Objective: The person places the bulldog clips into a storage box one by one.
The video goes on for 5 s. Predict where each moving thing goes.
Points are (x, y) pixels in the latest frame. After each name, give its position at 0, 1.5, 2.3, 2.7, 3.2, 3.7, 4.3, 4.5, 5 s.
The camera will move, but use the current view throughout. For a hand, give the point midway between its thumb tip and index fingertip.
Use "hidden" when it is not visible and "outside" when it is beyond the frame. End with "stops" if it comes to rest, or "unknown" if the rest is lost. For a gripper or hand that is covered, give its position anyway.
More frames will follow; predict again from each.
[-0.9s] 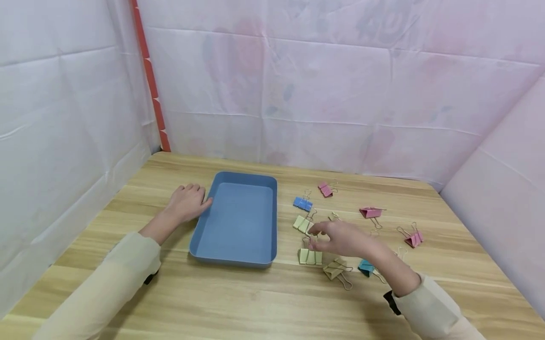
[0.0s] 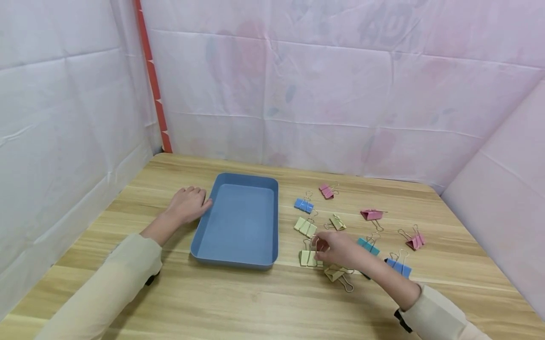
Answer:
yellow bulldog clip: (311, 258) (311, 256) (310, 255) (310, 254) (310, 254) (310, 254) (308, 247) (307, 244) (295, 240)
left hand: (212, 200) (213, 198) (214, 199) (212, 204) (210, 209) stops
right hand: (323, 256) (324, 256) (321, 255) (321, 255) (321, 254) (322, 254) (320, 247) (319, 244) (307, 239)

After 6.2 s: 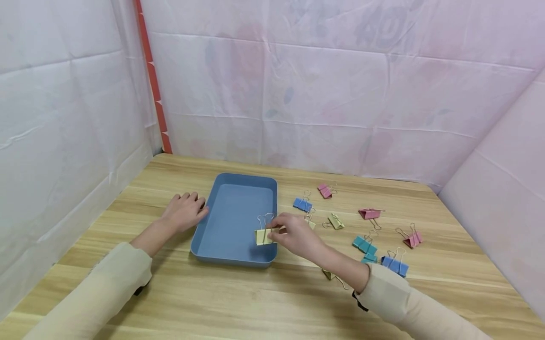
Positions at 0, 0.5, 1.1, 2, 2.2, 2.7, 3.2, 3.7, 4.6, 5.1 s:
yellow bulldog clip: (265, 237) (259, 239) (256, 243) (256, 249) stops
right hand: (276, 236) (270, 239) (265, 242) (267, 238) (272, 235) (287, 230) (300, 231) (318, 238) (339, 263) (337, 268)

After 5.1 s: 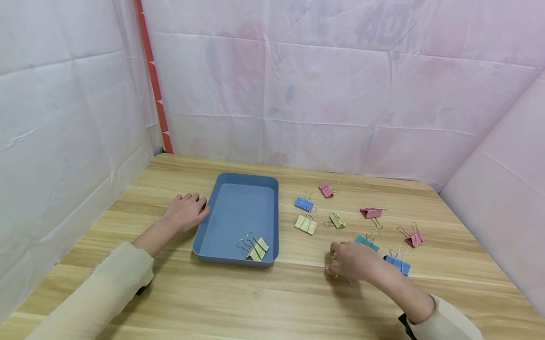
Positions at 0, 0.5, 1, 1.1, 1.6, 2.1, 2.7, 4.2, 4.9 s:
yellow bulldog clip: (330, 265) (324, 256) (324, 254) (325, 255) (323, 253) (323, 254) (320, 254) (309, 239) (299, 233)
right hand: (339, 268) (335, 259) (336, 247) (339, 249) (331, 246) (336, 257) (334, 255) (322, 240) (312, 234)

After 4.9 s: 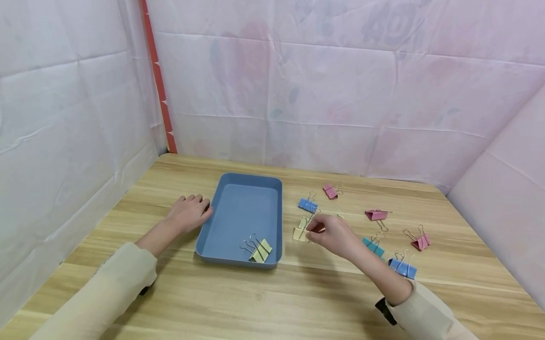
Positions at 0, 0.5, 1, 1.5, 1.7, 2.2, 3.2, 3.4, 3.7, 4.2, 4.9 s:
yellow bulldog clip: (302, 235) (297, 232) (293, 230) (285, 227) (280, 227) (272, 226) (263, 234) stops
right hand: (316, 236) (311, 233) (307, 231) (298, 229) (294, 228) (285, 227) (274, 232) (273, 232) (277, 228) (288, 223) (312, 215)

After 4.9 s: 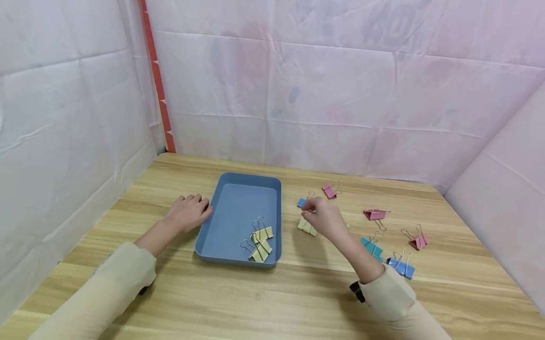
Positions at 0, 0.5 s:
right hand: (312, 214) (323, 211)

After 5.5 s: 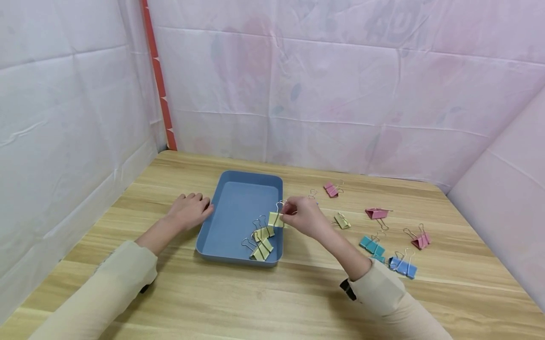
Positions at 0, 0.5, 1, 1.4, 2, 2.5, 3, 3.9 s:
yellow bulldog clip: (277, 219) (269, 227) (266, 229) (262, 232) (263, 225) stops
right hand: (290, 219) (281, 225) (277, 227) (272, 230) (278, 225) (284, 219) (298, 200) (318, 188)

